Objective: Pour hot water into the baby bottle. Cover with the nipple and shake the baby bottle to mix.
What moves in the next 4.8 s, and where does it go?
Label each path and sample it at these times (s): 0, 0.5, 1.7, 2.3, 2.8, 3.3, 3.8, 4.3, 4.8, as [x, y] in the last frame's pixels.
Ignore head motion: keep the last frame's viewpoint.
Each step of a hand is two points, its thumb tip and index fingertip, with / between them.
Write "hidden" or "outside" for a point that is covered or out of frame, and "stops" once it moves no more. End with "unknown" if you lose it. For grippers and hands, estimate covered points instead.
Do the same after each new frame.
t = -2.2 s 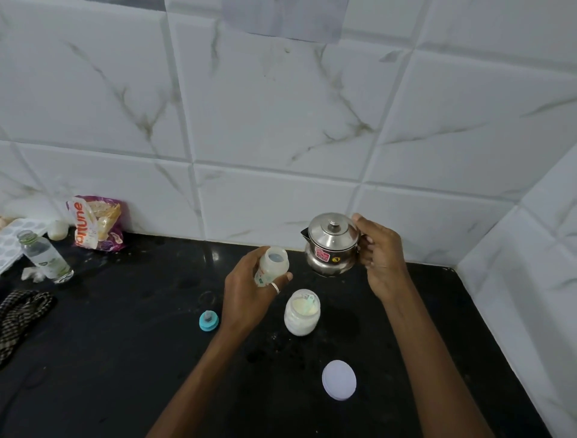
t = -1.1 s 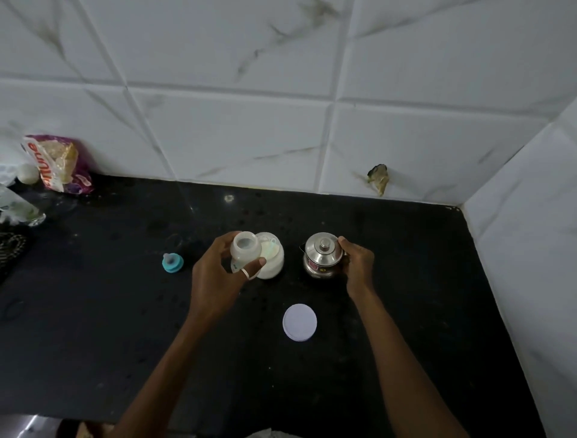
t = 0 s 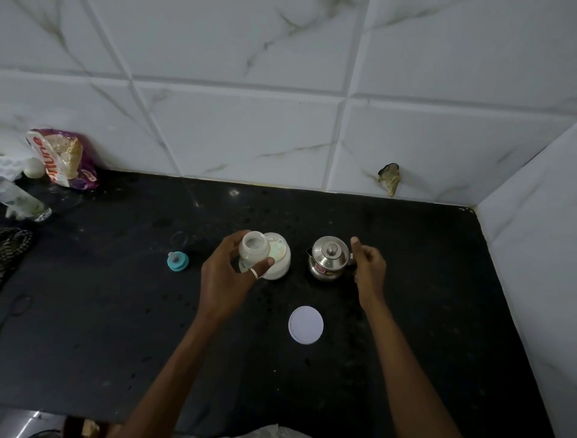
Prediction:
clear baby bottle: [253, 251] [246, 271] [123, 267] [101, 264] [103, 262] [127, 259] [195, 229] [208, 233] [192, 242]
bottle nipple with blue collar: [178, 261] [178, 261] hidden [176, 260] [178, 263] [190, 245] [211, 207] [220, 216] [210, 221]
left hand: [270, 263]/[250, 234] [264, 284]/[243, 251] [139, 277]/[125, 251] [118, 270]/[104, 250] [120, 268]/[104, 248] [142, 269]/[128, 245] [213, 243]/[200, 207] [231, 246]/[217, 201] [223, 249]/[200, 206]
right hand: [354, 240]/[351, 252] [353, 246]/[355, 253] [200, 261]/[207, 260] [169, 269]/[178, 242] [176, 272]/[173, 250] [184, 256]/[185, 233] [209, 227]/[201, 191] [228, 235]/[203, 200] [186, 231]/[212, 211]

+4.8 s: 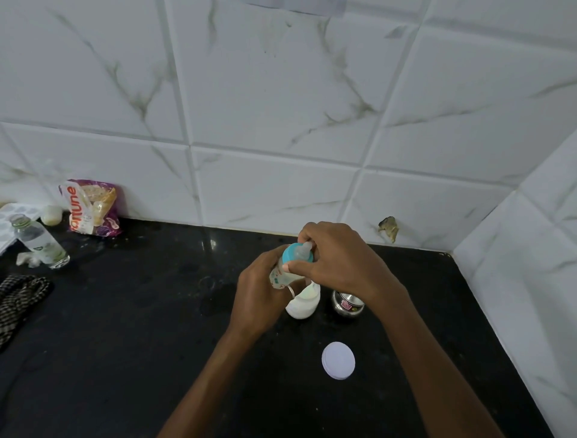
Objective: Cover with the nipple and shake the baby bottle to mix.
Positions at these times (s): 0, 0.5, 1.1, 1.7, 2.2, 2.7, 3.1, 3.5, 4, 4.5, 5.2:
bottle nipple with blue collar: [298, 256] [295, 261] [297, 271] [288, 240] [285, 237] [287, 234] [287, 232] [287, 234] [286, 236] [285, 234] [283, 225]
left hand: [307, 278]/[295, 243] [306, 283]/[291, 249] [306, 292]/[294, 255] [299, 273]/[280, 245] [287, 263]/[287, 239] [289, 263]/[290, 237] [287, 261]/[292, 238] [291, 260]/[286, 234] [286, 260]/[288, 238] [281, 258]/[297, 243] [282, 244]/[298, 238]
right hand: [284, 263]/[301, 247] [297, 276]/[287, 245] [308, 281]/[282, 258] [277, 242]/[290, 234] [290, 242]/[285, 220] [288, 238]/[292, 223] [295, 233]/[292, 219] [283, 239]/[294, 221] [295, 236]/[288, 217] [296, 233]/[280, 212] [287, 226]/[281, 211]

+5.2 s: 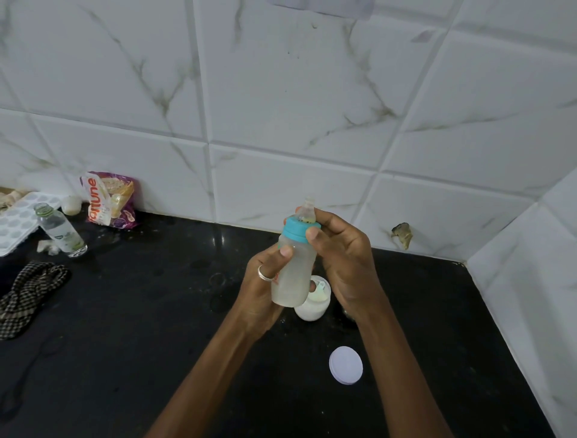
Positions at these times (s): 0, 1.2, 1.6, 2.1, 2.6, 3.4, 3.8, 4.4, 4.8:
clear baby bottle: [293, 273] [293, 267] [292, 271] [294, 260] [289, 256] [288, 289] [307, 264] [304, 257] [326, 238]
bottle nipple with blue collar: [301, 227] [301, 224] [300, 226] [303, 223] [299, 222] [299, 264] [324, 237] [318, 229] [355, 224]
left hand: [301, 246]/[316, 240] [302, 244]/[312, 239] [300, 248]/[309, 244] [310, 250]/[305, 225] [304, 248]/[298, 222] [284, 308]/[278, 258] [258, 255]/[256, 238] [256, 247]/[255, 235] [258, 247]/[257, 236]
right hand: [306, 228]/[300, 212] [304, 226]/[301, 209] [304, 227]/[292, 208] [302, 225]/[299, 207] [291, 223]/[297, 205] [274, 286]/[286, 268] [298, 260]/[307, 245] [300, 248]/[306, 237] [315, 235]/[321, 225]

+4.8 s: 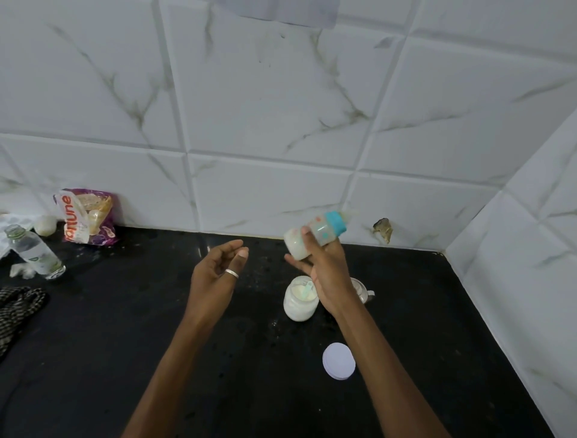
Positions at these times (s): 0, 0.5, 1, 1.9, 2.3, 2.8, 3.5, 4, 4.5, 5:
clear baby bottle: [309, 238] [309, 236] [290, 247] [298, 236] [290, 247] [275, 250] [272, 252] [285, 254] [307, 249] [310, 249]
bottle nipple with blue collar: [335, 222] [333, 219] [312, 221] [322, 210] [313, 219] [296, 222] [299, 232] [316, 235] [342, 242] [344, 237]
left hand: [243, 251]/[242, 241] [239, 247]/[239, 238] [238, 249]/[238, 239] [240, 254]/[240, 244] [238, 255]/[239, 245] [224, 251]/[225, 241] [217, 244]/[219, 234] [225, 249]/[226, 239] [226, 252]/[228, 241] [232, 248]/[233, 239]
right hand: [298, 235]/[304, 225] [305, 228]/[304, 224] [290, 236]/[289, 227] [288, 232]/[296, 217] [283, 239]/[293, 225] [271, 242]/[278, 228] [269, 250]/[281, 232] [279, 250]/[297, 233] [295, 246]/[314, 233] [306, 246]/[315, 232]

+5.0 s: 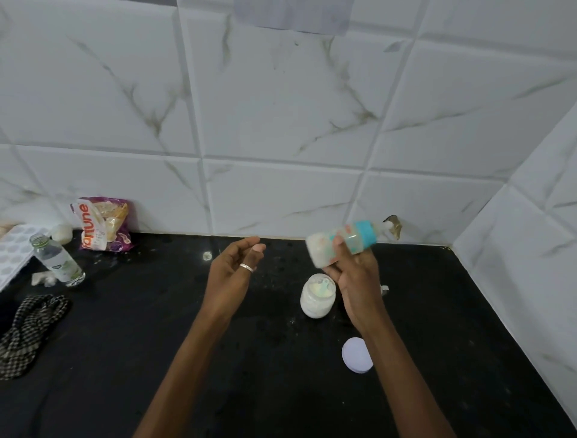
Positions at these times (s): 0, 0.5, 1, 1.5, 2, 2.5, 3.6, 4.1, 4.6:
clear baby bottle: [334, 246] [322, 256] [314, 268] [314, 251] [316, 235] [305, 242] [282, 237] [292, 230] [295, 231]
bottle nipple with blue collar: [366, 233] [353, 237] [338, 240] [343, 221] [341, 204] [325, 211] [307, 207] [317, 204] [319, 204]
left hand: [259, 247]/[259, 238] [266, 248]/[267, 239] [267, 253]/[267, 242] [263, 245]/[263, 235] [258, 233]/[259, 223] [254, 230]/[257, 220] [219, 229]/[232, 223] [223, 228]/[235, 223] [230, 225]/[242, 221]
right hand: [330, 242]/[336, 229] [321, 256]/[329, 237] [317, 261]/[331, 235] [319, 239]/[333, 219] [322, 221]/[333, 202] [309, 228]/[322, 207] [284, 227]/[298, 205] [296, 221]/[309, 202] [298, 222]/[312, 202]

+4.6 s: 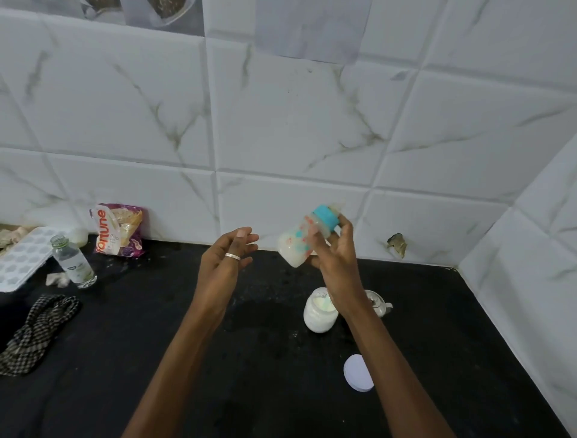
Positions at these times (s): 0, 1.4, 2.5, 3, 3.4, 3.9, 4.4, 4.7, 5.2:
clear baby bottle: [302, 242] [290, 258] [287, 257] [295, 246] [301, 239] [295, 243] [291, 246] stops
bottle nipple with blue collar: [325, 217] [302, 225] [301, 224] [316, 217] [323, 210] [317, 216] [310, 218] stops
right hand: [306, 233]/[319, 215] [298, 239]/[306, 218] [294, 237]/[305, 217] [301, 232]/[317, 209] [307, 225]/[322, 205] [300, 229]/[317, 210] [296, 230]/[310, 210] stops

